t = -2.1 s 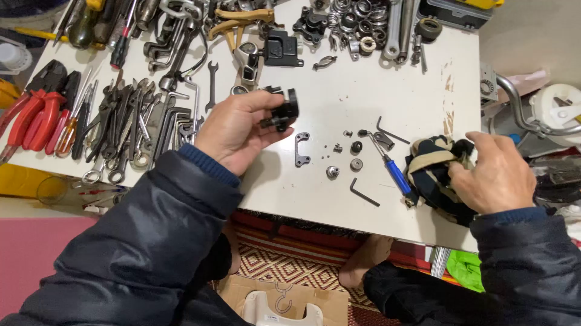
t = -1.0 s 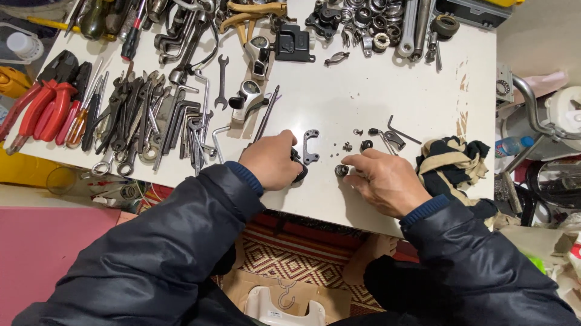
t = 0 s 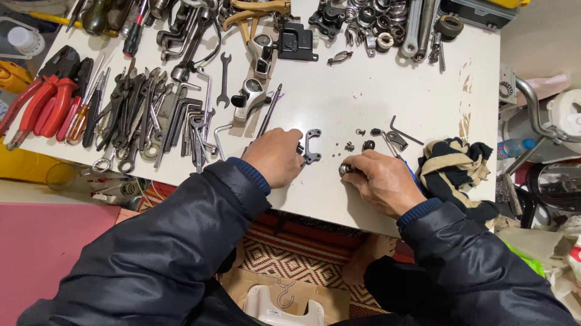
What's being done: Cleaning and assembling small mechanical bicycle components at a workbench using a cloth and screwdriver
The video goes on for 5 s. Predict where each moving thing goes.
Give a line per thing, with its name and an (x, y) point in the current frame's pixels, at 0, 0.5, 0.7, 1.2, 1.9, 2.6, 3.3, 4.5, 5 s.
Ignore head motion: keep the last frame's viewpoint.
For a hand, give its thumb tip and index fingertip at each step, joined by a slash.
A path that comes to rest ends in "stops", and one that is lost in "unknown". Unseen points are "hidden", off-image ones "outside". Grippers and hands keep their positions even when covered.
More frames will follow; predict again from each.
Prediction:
black and beige striped cloth: (454, 175) (454, 175) (454, 175) (454, 175) (485, 164) (483, 166) (467, 181) (483, 182) (444, 182)
small round silver metal part: (345, 168) (354, 162) (361, 152) (389, 154) (432, 154) (491, 169) hidden (454, 153) (445, 158)
left hand: (298, 156)/(296, 137) (308, 146)/(303, 137) (349, 147)/(346, 144) (386, 159)/(384, 153) (428, 162)/(428, 151) (481, 173)/(480, 167) (459, 163)/(460, 160) (443, 162)/(438, 149) (443, 159)/(441, 146)
right hand: (347, 174)/(346, 162) (354, 165)/(353, 154) (356, 160)/(358, 144) (408, 164)/(426, 137) (513, 168)/(530, 154) (502, 141)/(499, 125) (484, 162)/(486, 138) (478, 178)/(515, 134) (446, 213)/(463, 196)

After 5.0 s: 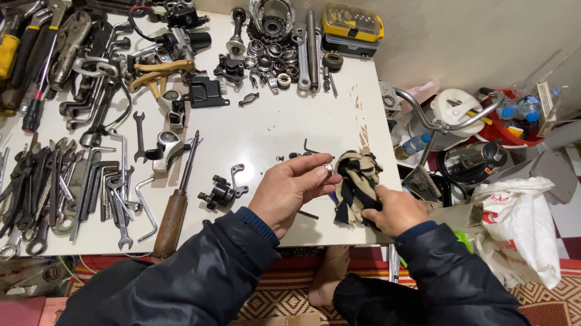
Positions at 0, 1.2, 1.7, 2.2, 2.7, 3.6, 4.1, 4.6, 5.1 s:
black and beige striped cloth: (358, 186) (344, 184) (345, 183) (349, 186) (346, 186) (344, 187) (342, 187) (346, 185) (340, 184)
left hand: (327, 170)/(329, 159) (341, 172)/(342, 177) (339, 180)/(341, 180) (346, 189)/(353, 186) (345, 198)/(350, 198) (345, 208)/(352, 205) (342, 200)/(342, 208) (344, 192)/(344, 183) (337, 188)/(340, 191)
right hand: (364, 211)/(375, 194) (345, 187)/(347, 178) (347, 193)/(349, 187) (358, 192)/(358, 186) (355, 199)/(362, 195) (355, 204)/(355, 198) (348, 212)/(351, 209) (360, 182)/(359, 177) (344, 192)/(343, 183)

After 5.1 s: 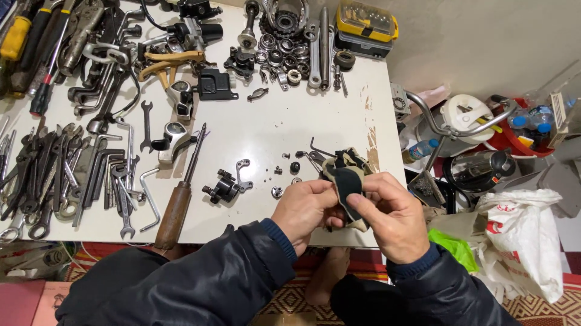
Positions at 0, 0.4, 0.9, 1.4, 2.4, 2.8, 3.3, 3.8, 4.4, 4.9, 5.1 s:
left hand: (343, 189)/(346, 193) (344, 188)/(348, 192) (341, 183)/(343, 183) (353, 188)/(351, 190) (340, 187)/(335, 180) (339, 188)/(334, 180) (343, 198)/(332, 187) (349, 194)/(334, 183) (349, 199)/(336, 187) (341, 188)/(340, 172) (348, 197)/(342, 181)
right hand: (351, 194)/(350, 185) (353, 195)/(353, 185) (370, 184)/(368, 172) (364, 176)/(357, 179) (349, 191)/(347, 186) (349, 190)/(346, 189) (347, 203)/(343, 199) (358, 189)/(360, 194) (359, 184)/(353, 189) (358, 191)/(355, 194) (359, 193)/(360, 196)

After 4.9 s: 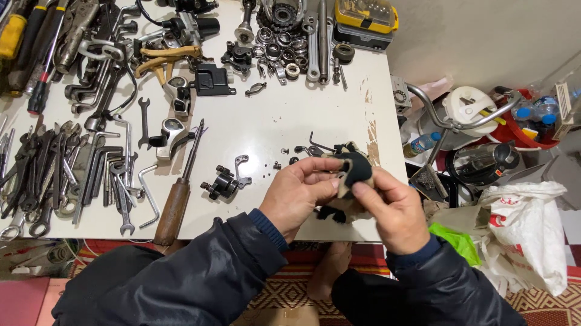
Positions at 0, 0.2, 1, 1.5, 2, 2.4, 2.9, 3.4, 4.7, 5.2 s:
left hand: (340, 183)/(339, 167) (347, 192)/(341, 176) (351, 204)/(344, 183) (347, 196)/(340, 180) (341, 185)/(339, 173) (348, 189)/(348, 174) (343, 186)/(344, 172) (349, 192)/(346, 177) (344, 198)/(339, 184) (337, 184)/(333, 164)
right hand: (356, 186)/(354, 189) (358, 188)/(359, 190) (360, 197)/(359, 192) (357, 200)/(357, 192) (353, 192)/(353, 181) (359, 189)/(358, 182) (355, 193)/(354, 181) (360, 189)/(356, 177) (357, 200)/(355, 195) (367, 172)/(358, 173)

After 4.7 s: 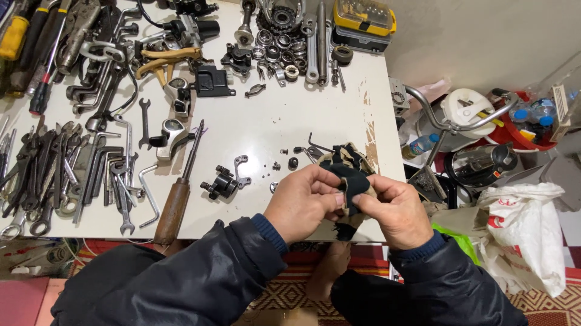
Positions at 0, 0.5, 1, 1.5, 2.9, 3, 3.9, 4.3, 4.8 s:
left hand: (341, 197)/(336, 184) (334, 183)/(329, 163) (344, 185)/(347, 165) (338, 183)/(343, 166) (341, 175)/(346, 159) (341, 177)/(348, 162) (343, 194)/(355, 183) (348, 199)/(359, 189) (349, 206)/(356, 196)
right hand: (354, 199)/(352, 194) (364, 172)/(355, 173) (348, 180)/(344, 177) (347, 182)/(345, 175) (356, 189)/(357, 176) (355, 190)/(355, 177) (358, 200)/(361, 185) (362, 199)/(361, 186) (363, 205)/(364, 190)

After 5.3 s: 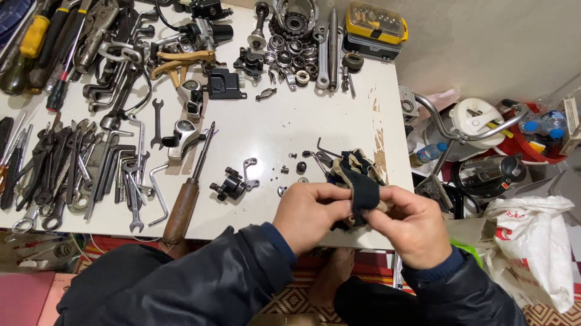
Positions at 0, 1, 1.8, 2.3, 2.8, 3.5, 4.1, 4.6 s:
small round silver metal part: hidden (350, 185) (350, 185) (351, 185) (354, 190) (360, 197) (357, 192) (354, 189)
left hand: (355, 205)/(358, 197) (347, 187)/(350, 175) (347, 192)/(341, 178) (345, 184)/(348, 174) (352, 194)/(342, 181) (356, 194)/(350, 184) (350, 193)/(342, 181) (350, 190)/(341, 178)
right hand: (365, 214)/(363, 199) (371, 192)/(371, 176) (362, 195)/(360, 198) (391, 185)/(380, 179) (361, 192)/(363, 204) (382, 179)/(378, 180) (364, 200)/(366, 191) (372, 190)/(371, 175)

